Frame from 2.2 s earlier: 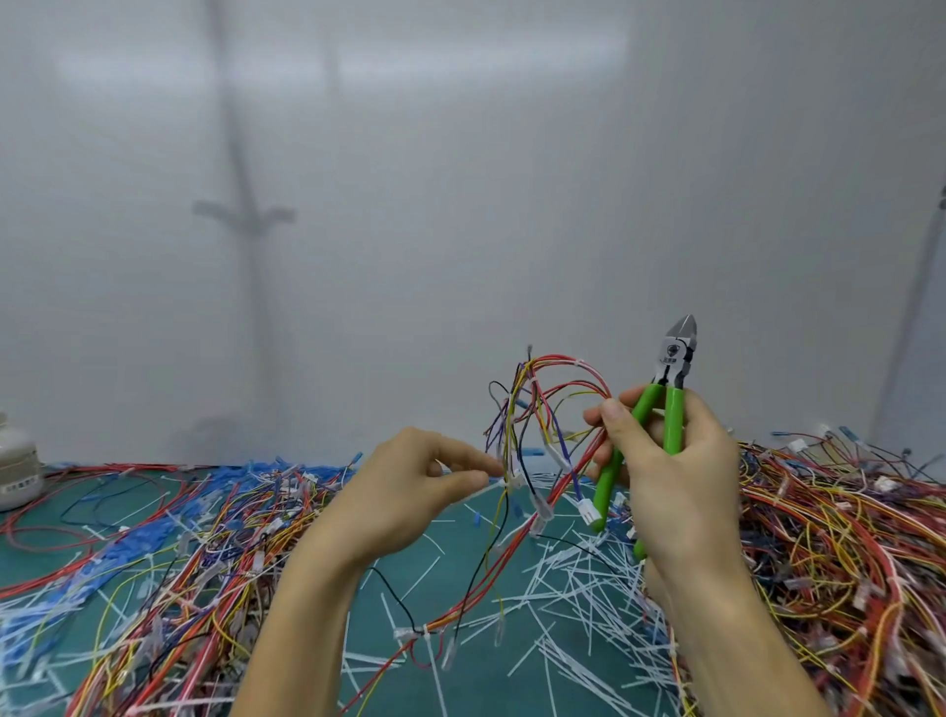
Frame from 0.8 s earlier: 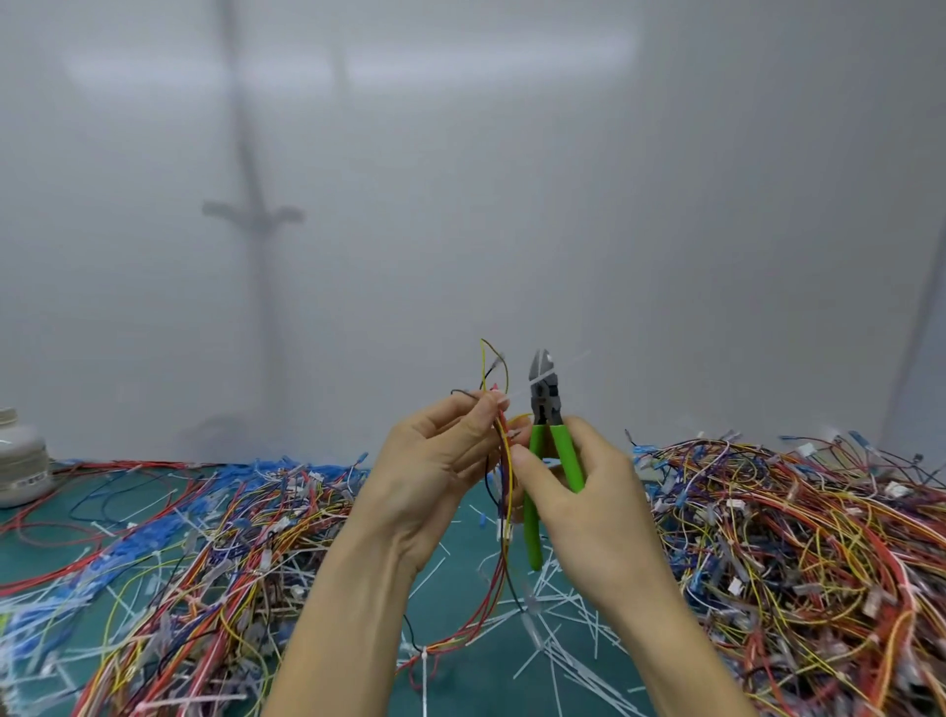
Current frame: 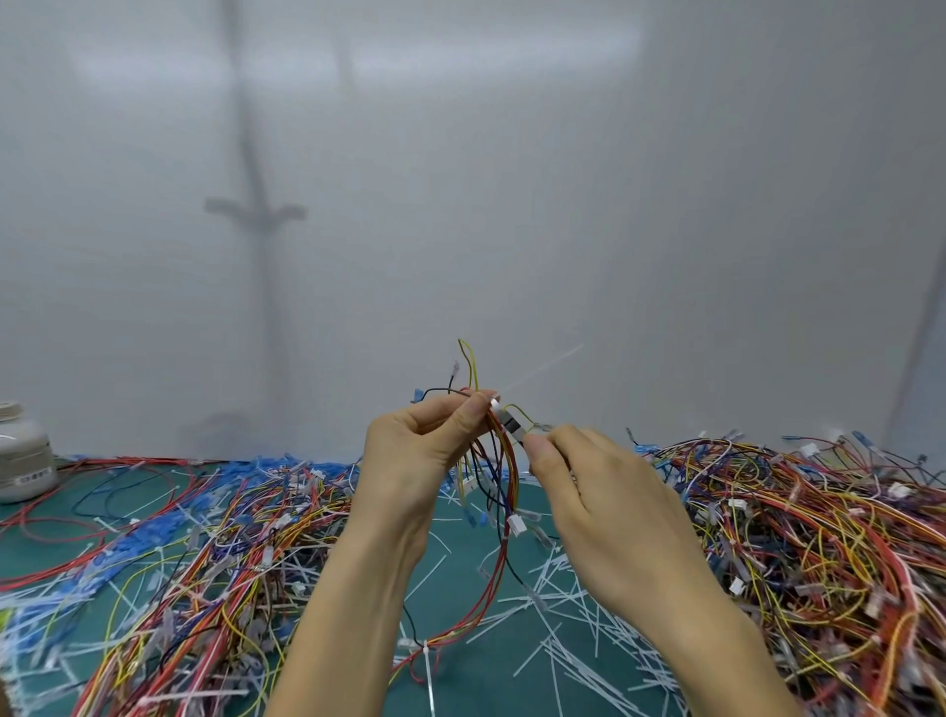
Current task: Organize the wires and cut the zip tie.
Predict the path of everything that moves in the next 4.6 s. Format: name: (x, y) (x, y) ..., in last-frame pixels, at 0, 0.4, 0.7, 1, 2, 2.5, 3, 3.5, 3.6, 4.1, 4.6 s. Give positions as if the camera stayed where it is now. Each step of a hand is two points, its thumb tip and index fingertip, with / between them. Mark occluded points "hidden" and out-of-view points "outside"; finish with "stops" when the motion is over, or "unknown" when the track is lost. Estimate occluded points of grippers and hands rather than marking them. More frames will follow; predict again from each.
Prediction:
green-handled wire cutters: (559, 473) (556, 476) (575, 454) (570, 447) (601, 431) (573, 445) (539, 477) (542, 479) (542, 480) (546, 493) (548, 507)
single multicolored wire harness: (500, 473) (503, 476) (492, 472) (491, 470) (522, 481) (511, 479) (499, 471) (499, 469) (498, 470) (502, 473) (509, 483)
left hand: (489, 394)/(497, 392) (492, 400)/(503, 407) (464, 384)/(480, 399) (462, 398)/(487, 396) (518, 413)/(530, 442) (494, 404)/(521, 413) (480, 400)/(498, 404) (482, 396)/(493, 403) (482, 394)/(495, 403) (487, 401)/(503, 407) (493, 407)/(506, 417)
right hand: (538, 433)/(542, 478) (543, 425)/(536, 481) (512, 439)/(537, 458) (498, 447)/(525, 439) (524, 433)/(565, 421) (548, 399)/(532, 435) (532, 437)/(531, 489) (524, 434)/(526, 491) (523, 436)/(525, 492) (523, 434)/(530, 497) (522, 437)/(532, 503)

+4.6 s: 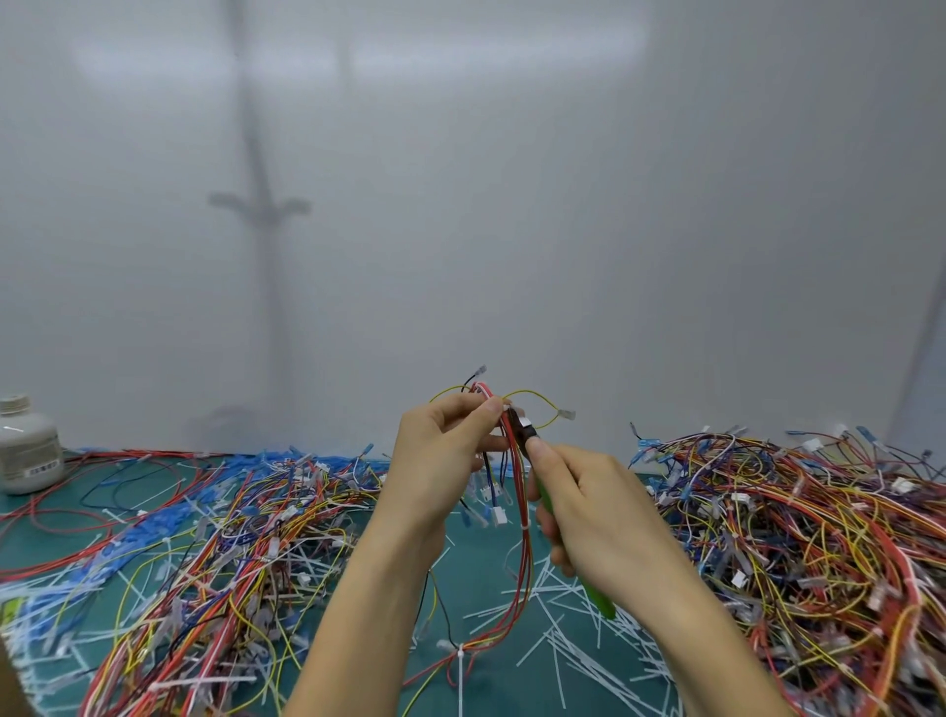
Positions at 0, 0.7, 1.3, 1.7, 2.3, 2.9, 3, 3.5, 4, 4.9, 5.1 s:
green-handled wire cutters: (551, 500) (575, 467) (594, 449) (610, 438) (622, 432) (589, 459) (570, 483) (552, 496) (561, 508) (601, 449) (602, 449)
single multicolored wire harness: (513, 476) (511, 481) (529, 478) (541, 467) (558, 466) (511, 465) (502, 465) (502, 466) (507, 470) (513, 449) (517, 452)
left hand: (497, 400)/(509, 410) (470, 388)/(503, 389) (470, 404)/(492, 402) (531, 435)/(517, 462) (557, 473)/(567, 479) (507, 423)/(501, 412) (496, 417)/(492, 409) (500, 412)/(495, 405) (509, 414)/(504, 407) (479, 448)/(488, 437) (506, 456)/(520, 454)
right hand: (526, 430)/(536, 495) (523, 460)/(528, 462) (545, 441)/(547, 444) (565, 431)/(553, 433) (569, 423)/(569, 420) (592, 390)/(549, 450) (568, 410)/(537, 483) (538, 433)/(534, 506) (541, 433)/(547, 520) (546, 441)/(546, 442) (553, 435)/(548, 435)

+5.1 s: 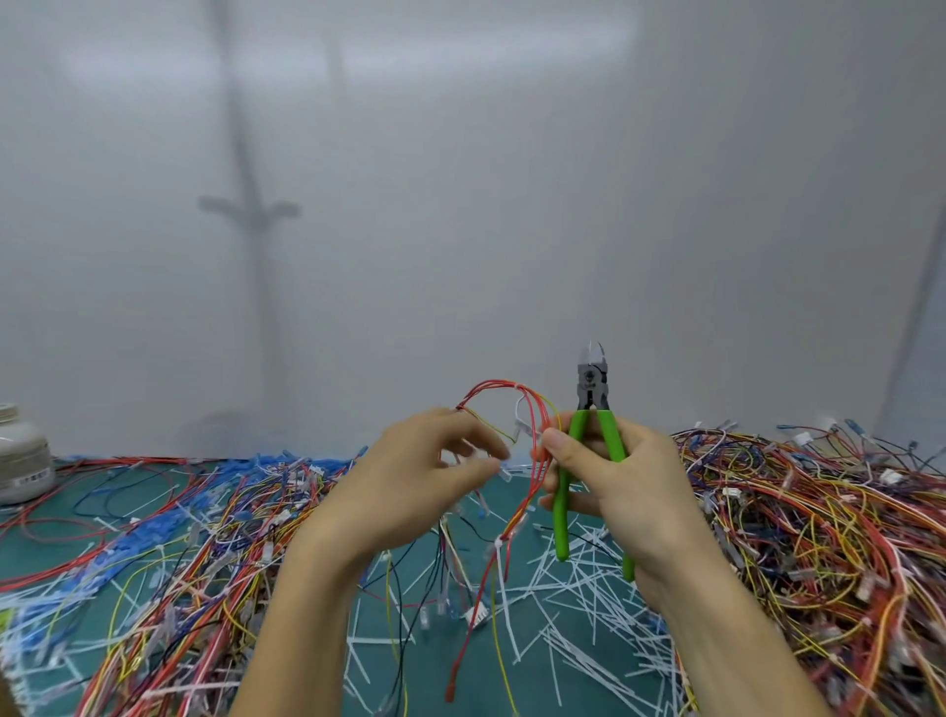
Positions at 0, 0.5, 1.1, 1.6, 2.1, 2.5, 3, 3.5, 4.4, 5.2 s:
green-handled wire cutters: (593, 446) (597, 448) (537, 485) (535, 490) (527, 500) (531, 510) (579, 530) (567, 602) (563, 623) (563, 623)
single multicolored wire harness: (508, 451) (503, 455) (378, 438) (382, 431) (379, 438) (381, 443) (427, 494) (420, 467) (563, 506) (482, 473)
left hand: (498, 455)/(511, 453) (524, 504)/(533, 517) (464, 394)/(473, 413) (479, 393)/(488, 417) (475, 399)/(478, 414) (476, 413)/(465, 415) (431, 416)/(444, 431) (444, 440)/(461, 417) (495, 551)/(546, 574) (479, 440)/(475, 415)
right hand: (544, 434)/(539, 434) (555, 422)/(549, 430) (507, 445)/(523, 506) (520, 433)/(528, 501) (514, 437)/(528, 521) (516, 436)/(526, 524) (535, 488)/(551, 525) (507, 583)/(542, 558) (573, 433)/(583, 409) (502, 531)/(478, 499)

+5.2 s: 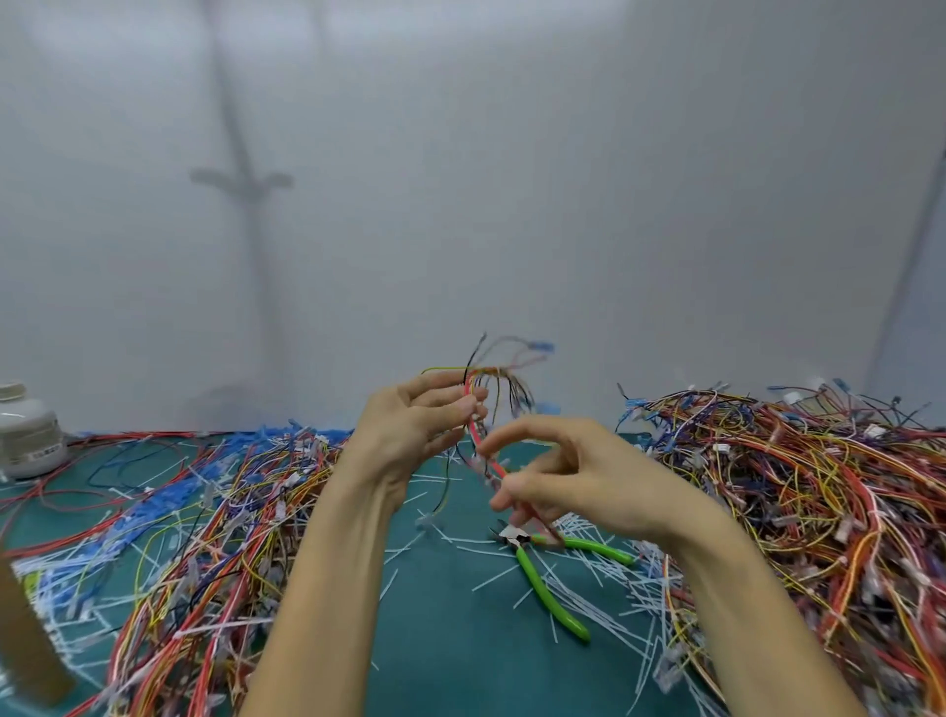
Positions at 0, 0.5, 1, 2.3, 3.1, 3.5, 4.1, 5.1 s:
single multicolored wire harness: (482, 432) (542, 374) (596, 375) (540, 387) (522, 397) (479, 392) (490, 389) (520, 405)
left hand: (479, 401)/(475, 378) (527, 427)/(534, 379) (542, 482)/(538, 425) (518, 343)/(515, 341) (546, 346)/(533, 360) (480, 332)/(474, 329) (471, 325)/(472, 322) (508, 401)/(520, 390)
right hand: (503, 483)/(479, 455) (547, 345)/(541, 354) (604, 330)/(574, 321) (536, 361)/(517, 366) (523, 374)/(529, 386) (511, 394)/(508, 379) (524, 405)/(518, 391) (594, 355)/(574, 349)

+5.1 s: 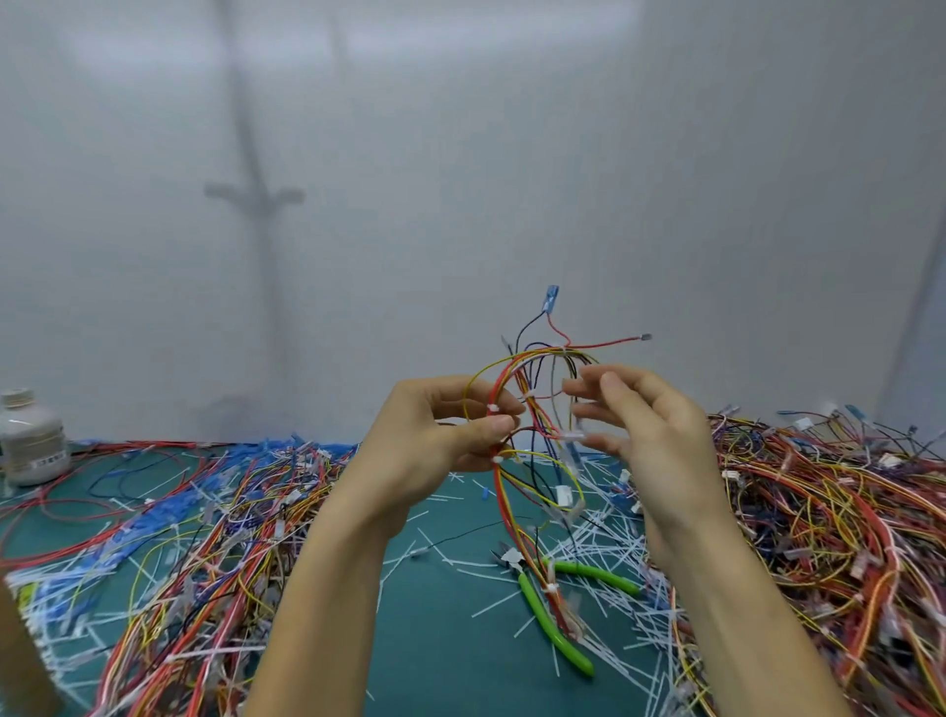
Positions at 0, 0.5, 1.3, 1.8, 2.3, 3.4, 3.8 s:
single multicolored wire harness: (525, 429) (495, 413) (474, 403) (483, 406) (510, 409) (504, 377) (497, 424)
left hand: (513, 425)/(524, 414) (476, 393)/(483, 381) (460, 366)/(458, 354) (430, 362)/(430, 365) (522, 390)/(485, 340) (410, 363)/(424, 369) (456, 368)/(473, 369)
right hand: (601, 379)/(580, 373) (519, 451)/(530, 409) (550, 427)/(544, 413) (538, 461)/(527, 457) (528, 408)/(525, 395) (572, 400)/(546, 386) (533, 405)/(532, 371)

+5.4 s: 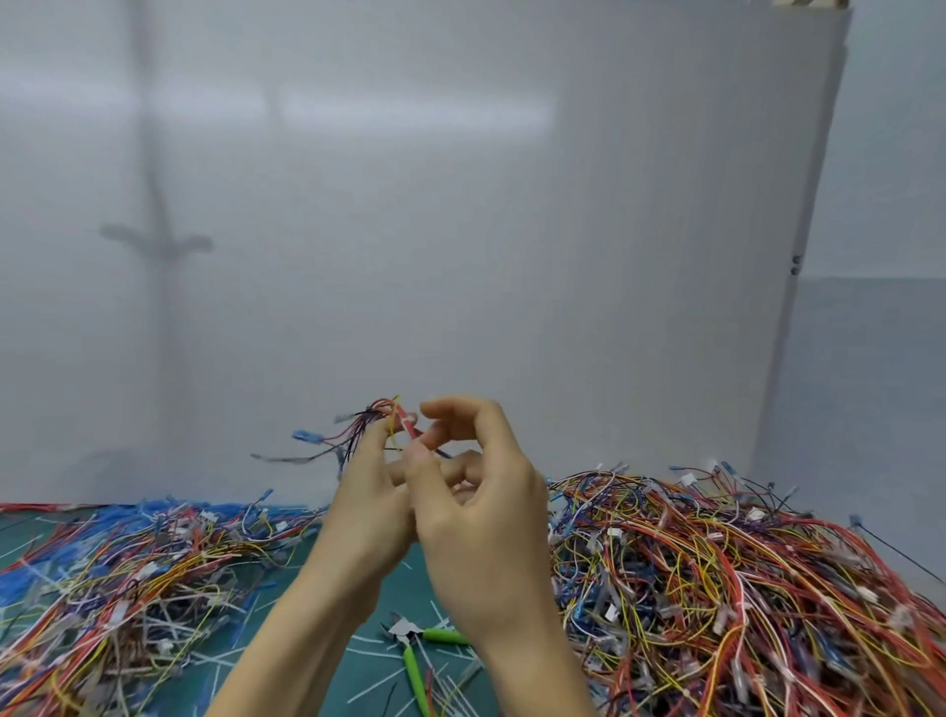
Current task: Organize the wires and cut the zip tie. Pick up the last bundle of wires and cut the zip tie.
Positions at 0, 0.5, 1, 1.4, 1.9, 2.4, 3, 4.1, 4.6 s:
single multicolored wire harness: (402, 432) (557, 483) (687, 526) hidden hidden hidden hidden hidden hidden
large bundle of zip-tied wires: (133, 609) (133, 609) (133, 609) (69, 654) (86, 652) (135, 655) (116, 666) (197, 668) (166, 673)
right hand: (408, 438)/(413, 407) (480, 405)/(478, 381) (473, 456)/(472, 434) (416, 486)/(412, 466) (404, 493)/(401, 474) (387, 504)/(382, 491) (377, 517)/(371, 507) (301, 659)/(293, 664) (343, 569)/(342, 567)

